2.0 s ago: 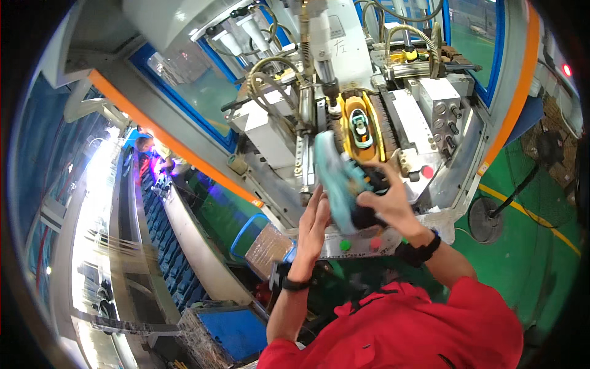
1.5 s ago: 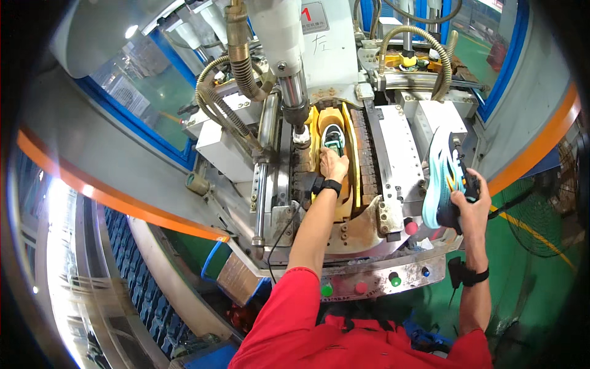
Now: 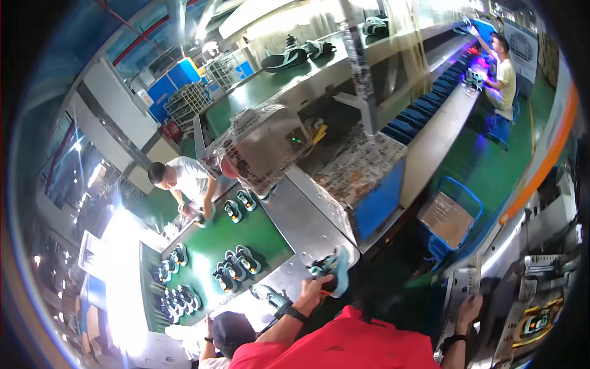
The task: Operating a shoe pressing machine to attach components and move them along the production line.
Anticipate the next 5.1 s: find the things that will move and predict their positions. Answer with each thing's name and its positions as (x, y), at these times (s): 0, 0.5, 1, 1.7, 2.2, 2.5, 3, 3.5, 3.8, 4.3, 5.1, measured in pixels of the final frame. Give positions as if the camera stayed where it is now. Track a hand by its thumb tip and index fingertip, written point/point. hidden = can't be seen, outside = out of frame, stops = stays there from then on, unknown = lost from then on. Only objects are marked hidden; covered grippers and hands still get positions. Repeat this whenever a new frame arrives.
black and turquoise sneaker: (332, 270) (255, 253) (256, 249) hidden hidden hidden hidden hidden hidden (251, 255) (251, 255)
black and turquoise sneaker: hidden hidden hidden (332, 112) (506, 288) hidden hidden hidden (537, 318) (538, 321) hidden
black and turquoise sneaker: hidden hidden hidden hidden hidden hidden hidden (541, 313) (512, 257) (407, 278) (260, 250)
left hand: (334, 278)/(333, 278) (268, 259)/(260, 261) (272, 260)/(259, 262) (302, 165)/(328, 164) (493, 280)/(501, 271) (511, 355)/(517, 340) (525, 339)/(534, 320) (516, 309)/(515, 306) (461, 259)/(462, 252) (388, 280)/(387, 282) (277, 257)/(266, 261)
right hand: (471, 293)/(473, 290) (355, 58)/(343, 51) unknown

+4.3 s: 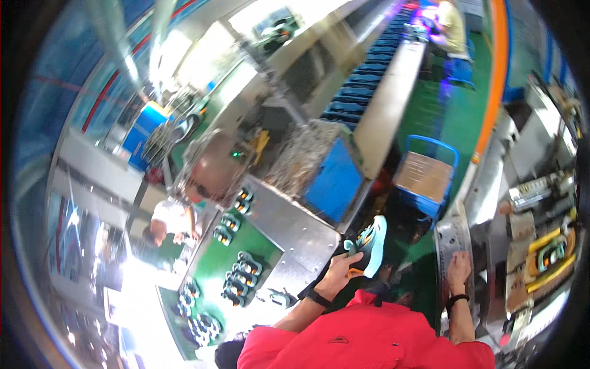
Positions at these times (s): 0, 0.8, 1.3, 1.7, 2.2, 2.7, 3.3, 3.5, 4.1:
black and turquoise sneaker: (367, 247) (253, 257) (249, 249) (248, 245) hidden hidden hidden hidden hidden
black and turquoise sneaker: hidden (209, 87) (196, 111) (187, 127) (201, 110) (497, 260) hidden hidden (550, 252)
black and turquoise sneaker: hidden hidden hidden hidden hidden hidden (557, 262) (557, 256) (528, 195)
left hand: (360, 253)/(362, 255) (273, 259)/(265, 265) (270, 253)/(261, 260) (263, 254)/(254, 257) (270, 172)/(250, 144) (474, 257)/(487, 243) (544, 278)/(547, 250) (545, 264)/(548, 248) (454, 202)/(457, 190)
right hand: (454, 259)/(456, 255) (234, 96)/(227, 89) unknown

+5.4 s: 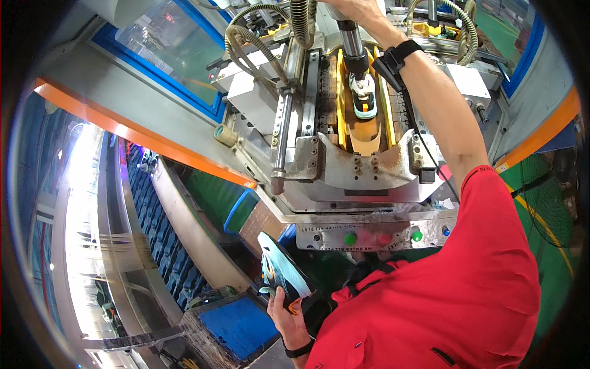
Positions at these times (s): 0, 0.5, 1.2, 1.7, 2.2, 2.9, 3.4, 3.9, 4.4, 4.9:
black and turquoise sneaker: (281, 270) (265, 325) outside outside hidden hidden hidden hidden hidden hidden
black and turquoise sneaker: hidden hidden (129, 356) (124, 337) outside (219, 337) (431, 163) (450, 115) (363, 106) (353, 116)
black and turquoise sneaker: hidden hidden hidden hidden hidden (360, 104) (360, 104) (361, 107) (279, 219) (275, 294)
left hand: (277, 290)/(280, 285) (283, 328)/(282, 323) outside outside (287, 357)/(288, 352) (220, 336)/(224, 312) (367, 137)/(352, 134) (363, 113)/(357, 113) (279, 250)/(274, 237) (284, 307)/(283, 301)

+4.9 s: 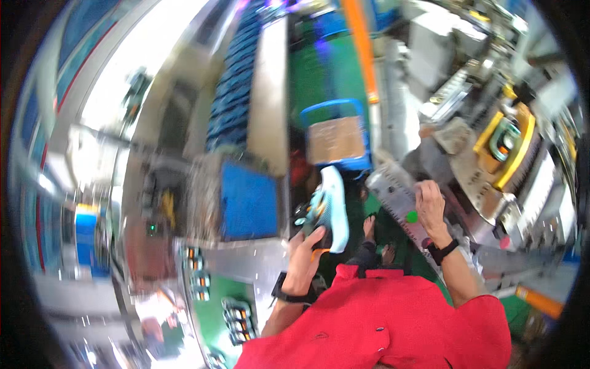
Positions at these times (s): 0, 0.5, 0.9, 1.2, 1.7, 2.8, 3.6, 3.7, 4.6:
black and turquoise sneaker: hidden hidden hidden hidden hidden (545, 229) (515, 136) (509, 133) (313, 199)
black and turquoise sneaker: (324, 210) (264, 280) (243, 294) (237, 289) (239, 293) hidden hidden hidden hidden
black and turquoise sneaker: hidden hidden (97, 190) (99, 198) (102, 208) (385, 195) (541, 271) (550, 245) (498, 116)
left hand: (319, 230)/(320, 223) (267, 283)/(269, 282) (246, 294)/(246, 297) (247, 288)/(242, 297) (247, 291)/(242, 300) (368, 209)/(377, 175) (505, 150)/(497, 126) (501, 144)/(495, 133) (303, 229)/(297, 219)
right hand: (422, 190)/(422, 184) (395, 158)/(394, 152) (127, 167)/(116, 171) (98, 186)/(92, 195) (106, 205)/(101, 206) (386, 234)/(420, 192) (539, 284)/(549, 280) (555, 254)/(563, 251) (481, 135)/(487, 130)

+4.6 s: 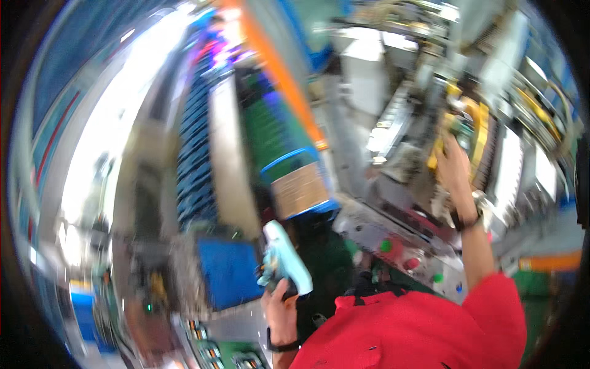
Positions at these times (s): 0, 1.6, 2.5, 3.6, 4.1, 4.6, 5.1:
black and turquoise sneaker: (283, 262) (206, 342) hidden hidden hidden hidden hidden
black and turquoise sneaker: hidden (118, 318) (168, 277) (177, 277) (184, 272) (171, 278) (168, 278)
left hand: (287, 282)/(281, 274) (219, 328)/(219, 332) (163, 305)/(151, 289) (157, 271)/(162, 267) (178, 279)/(167, 270) (196, 284)/(171, 278) (189, 288)/(172, 281)
right hand: (445, 149)/(452, 141) (121, 305)/(110, 307) (182, 281)/(178, 264) (368, 208)/(373, 203) (173, 254)/(169, 236) (185, 280)/(174, 265) (184, 279)/(172, 265)

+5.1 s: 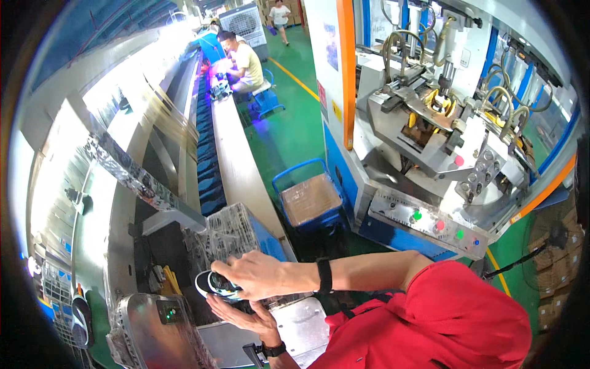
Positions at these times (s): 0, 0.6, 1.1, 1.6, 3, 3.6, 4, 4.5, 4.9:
black and turquoise sneaker: hidden hidden (496, 145) (461, 139) (402, 247) outside outside outside outside
black and turquoise sneaker: (221, 285) (293, 255) (461, 172) (506, 186) (457, 145) hidden hidden hidden hidden
black and turquoise sneaker: hidden hidden hidden hidden hidden hidden (65, 287) (87, 328) (75, 323)
left hand: (254, 298)/(215, 296) (276, 279)/(246, 269) (449, 165)/(439, 162) (461, 156)/(448, 144) (396, 267)/(390, 266) (310, 364)/(309, 366) outside outside outside
right hand: (241, 288)/(223, 266) (301, 264)/(291, 229) (472, 185)/(474, 170) (512, 187)/(518, 182) (408, 214)/(407, 214) (329, 169)/(323, 163) (71, 290)/(57, 289) (85, 341)/(74, 325) unknown

